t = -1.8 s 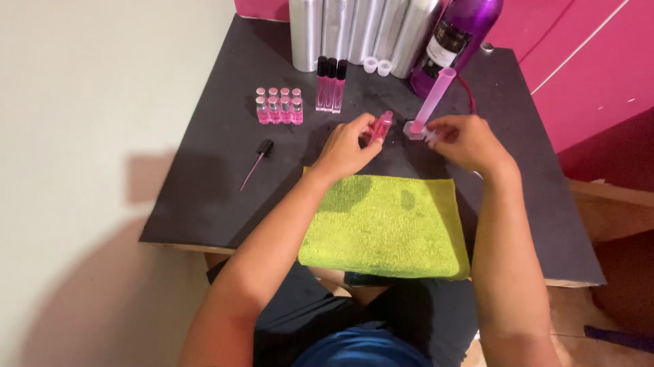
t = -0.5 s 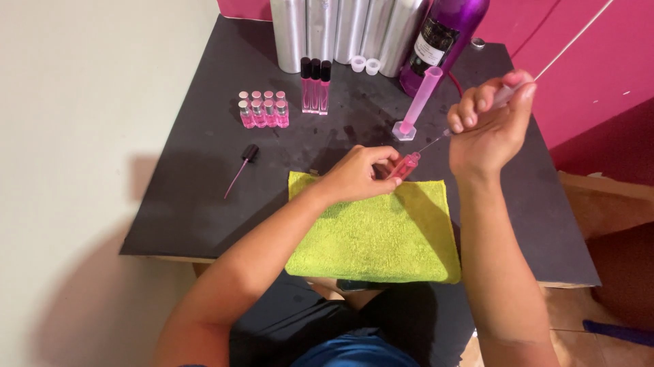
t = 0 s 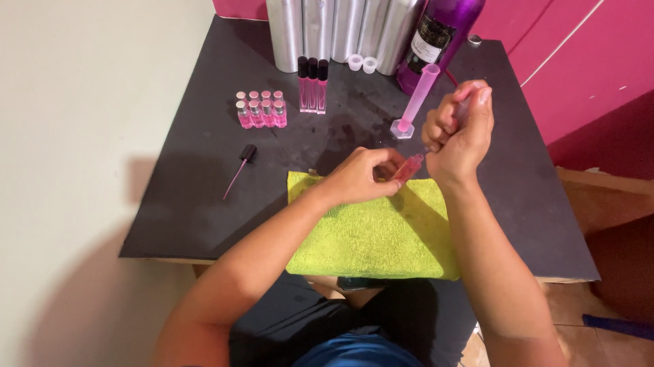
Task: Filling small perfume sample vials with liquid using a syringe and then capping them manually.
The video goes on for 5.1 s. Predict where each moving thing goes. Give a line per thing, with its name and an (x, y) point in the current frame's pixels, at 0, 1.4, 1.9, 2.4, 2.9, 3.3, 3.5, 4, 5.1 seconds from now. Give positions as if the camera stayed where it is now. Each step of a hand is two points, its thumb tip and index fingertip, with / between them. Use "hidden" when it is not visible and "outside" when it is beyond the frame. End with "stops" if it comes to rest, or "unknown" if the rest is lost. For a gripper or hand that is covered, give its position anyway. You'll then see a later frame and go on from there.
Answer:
slim glass perfume vial: (408, 169) (406, 172) (406, 172) (406, 173) (405, 172) (406, 171) (402, 165) (340, 102) (362, 127)
syringe with needle: (460, 112) (502, 114) (503, 119) (506, 121) (506, 124) (508, 125) (516, 113) (391, 142) (395, 151)
left hand: (399, 188)/(408, 172) (400, 187)/(405, 179) (399, 186)/(407, 176) (399, 186)/(408, 175) (399, 187)/(408, 177) (400, 188)/(410, 174) (396, 182)/(406, 168) (345, 119)/(338, 104) (258, 157)/(244, 145)
right hand: (491, 91)/(462, 97) (562, 94)/(495, 116) (552, 92)/(500, 117) (553, 93)/(506, 118) (543, 96)/(513, 119) (545, 97)/(514, 119) (574, 104)/(521, 105) (362, 147)/(369, 137) (353, 141)/(361, 121)

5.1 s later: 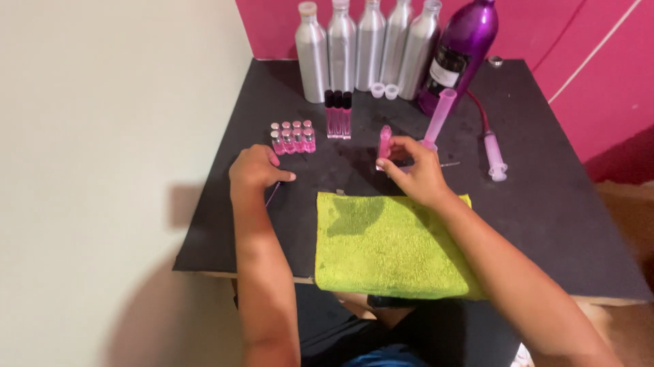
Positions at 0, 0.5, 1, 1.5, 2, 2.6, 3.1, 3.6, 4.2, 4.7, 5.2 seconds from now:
slim glass perfume vial: (384, 148) (377, 151) (364, 162) (365, 162) (367, 163) (370, 161) (369, 162) (367, 163) (365, 162) (354, 121) (350, 122)
black spray cap with dip tube: (276, 186) (311, 116) (307, 110) (352, 133) (364, 139) (370, 137) (368, 136) (367, 136) (364, 136) (356, 101) (352, 103)
left hand: (290, 179)/(277, 169) (303, 108)/(304, 94) (298, 108)/(296, 91) (351, 133)/(351, 114) (364, 143)/(365, 116) (369, 145)/(361, 117) (367, 140)/(369, 133) (370, 139)/(372, 132) (375, 143)/(372, 131) (348, 160)/(347, 157) (356, 172)/(350, 169)
right hand: (376, 161)/(383, 143) (370, 165)/(376, 149) (364, 177)/(366, 160) (365, 178)/(366, 161) (365, 177)/(369, 162) (365, 175)/(371, 163) (365, 175)/(368, 163) (363, 176)/(366, 165) (362, 175)/(364, 163) (348, 130)/(354, 119) (345, 130)/(350, 118)

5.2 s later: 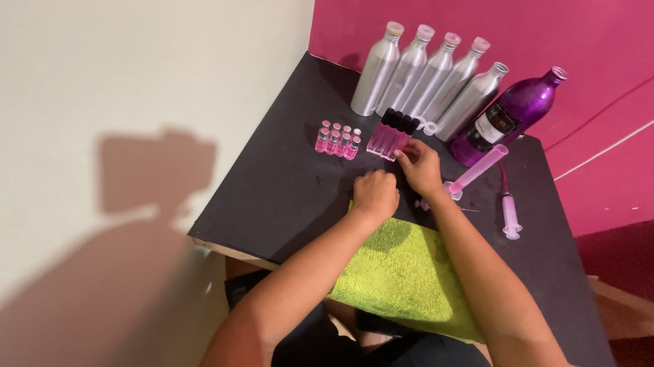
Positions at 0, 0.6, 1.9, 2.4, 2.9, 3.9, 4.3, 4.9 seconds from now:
left hand: (396, 191)/(390, 187) (396, 194)/(388, 188) (397, 197)/(388, 189) (398, 196)/(394, 183) (398, 169)/(384, 137) (393, 161)/(374, 133) (398, 150)/(376, 129) (397, 155)/(374, 127)
right hand: (393, 149)/(399, 140) (384, 156)/(390, 149) (385, 156)/(390, 147) (386, 158)/(390, 147) (388, 158)/(392, 144) (389, 150)/(391, 138) (395, 151)/(396, 144) (394, 149)/(397, 147)

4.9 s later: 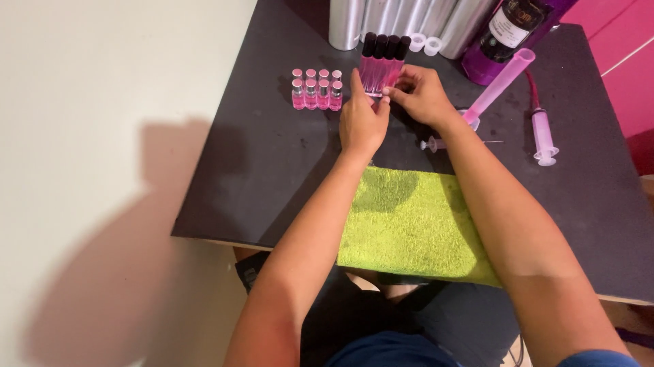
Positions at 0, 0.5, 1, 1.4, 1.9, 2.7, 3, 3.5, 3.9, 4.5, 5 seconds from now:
syringe with needle: (443, 144) (443, 144) (443, 144) (443, 144) (443, 144) (443, 144) (443, 144) (443, 144) (443, 144) (444, 135) (493, 88)
left hand: (385, 98)/(353, 69) (384, 99)/(353, 70) (387, 103)/(354, 73) (387, 104)/(362, 85) (397, 122)/(385, 122) (400, 136)/(392, 132) (398, 132)/(398, 109) (400, 136)/(405, 119) (396, 127)/(399, 100) (420, 134)/(400, 139) (379, 91)/(386, 109)
right hand: (381, 90)/(384, 87) (382, 91)/(383, 86) (383, 97)/(381, 80) (390, 104)/(392, 70) (475, 41)/outside (519, 86)/(527, 40) (499, 95)/(505, 53) (500, 86)/(506, 50) (542, 57)/outside (429, 139)/(418, 132) (508, 68)/(513, 51)

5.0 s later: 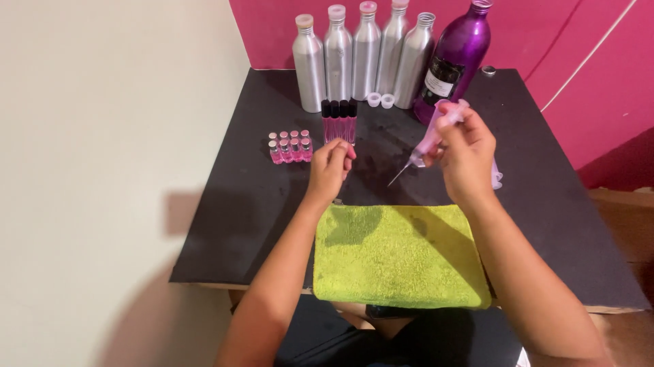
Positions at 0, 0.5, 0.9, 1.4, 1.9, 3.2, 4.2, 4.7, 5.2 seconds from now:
syringe with needle: (433, 137) (445, 131) (440, 132) (440, 172) (428, 170) stops
left hand: (345, 147)/(354, 161) (383, 174)/(376, 180) (393, 182)/(384, 189) (417, 201)/(423, 187) (411, 175)/(417, 163) (411, 175)/(412, 168) (408, 176)/(409, 164) stops
right hand: (441, 120)/(443, 106) (460, 115)/(456, 107) (453, 115)/(459, 114) (436, 170)/(459, 165) (433, 174)/(446, 165) (435, 177)/(443, 174) (435, 175)/(449, 174) (437, 176)/(461, 178) (436, 174)/(461, 175)

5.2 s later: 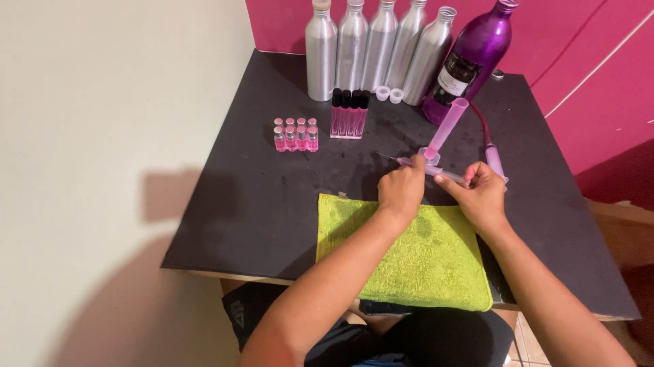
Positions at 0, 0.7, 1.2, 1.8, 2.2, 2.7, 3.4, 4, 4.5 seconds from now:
syringe with needle: (431, 169) (431, 169) (435, 164) (457, 169) (483, 136) (523, 57) (511, 57) (536, 42) (436, 156)
left hand: (410, 174)/(413, 162) (410, 173)/(412, 162) (417, 170)/(424, 153) (431, 165)/(448, 143) (441, 160)/(433, 128) (411, 144)/(400, 124) (418, 153)/(414, 143) (449, 193)/(445, 192) (441, 189)/(439, 176)
right hand: (439, 176)/(464, 179) (440, 173)/(468, 178) (447, 175)/(470, 165) (508, 206)/(469, 174) (582, 122)/(497, 135) outside/(551, 38) (544, 5)/(525, 37) (567, 12)/(583, 30) (459, 156)/(457, 148)

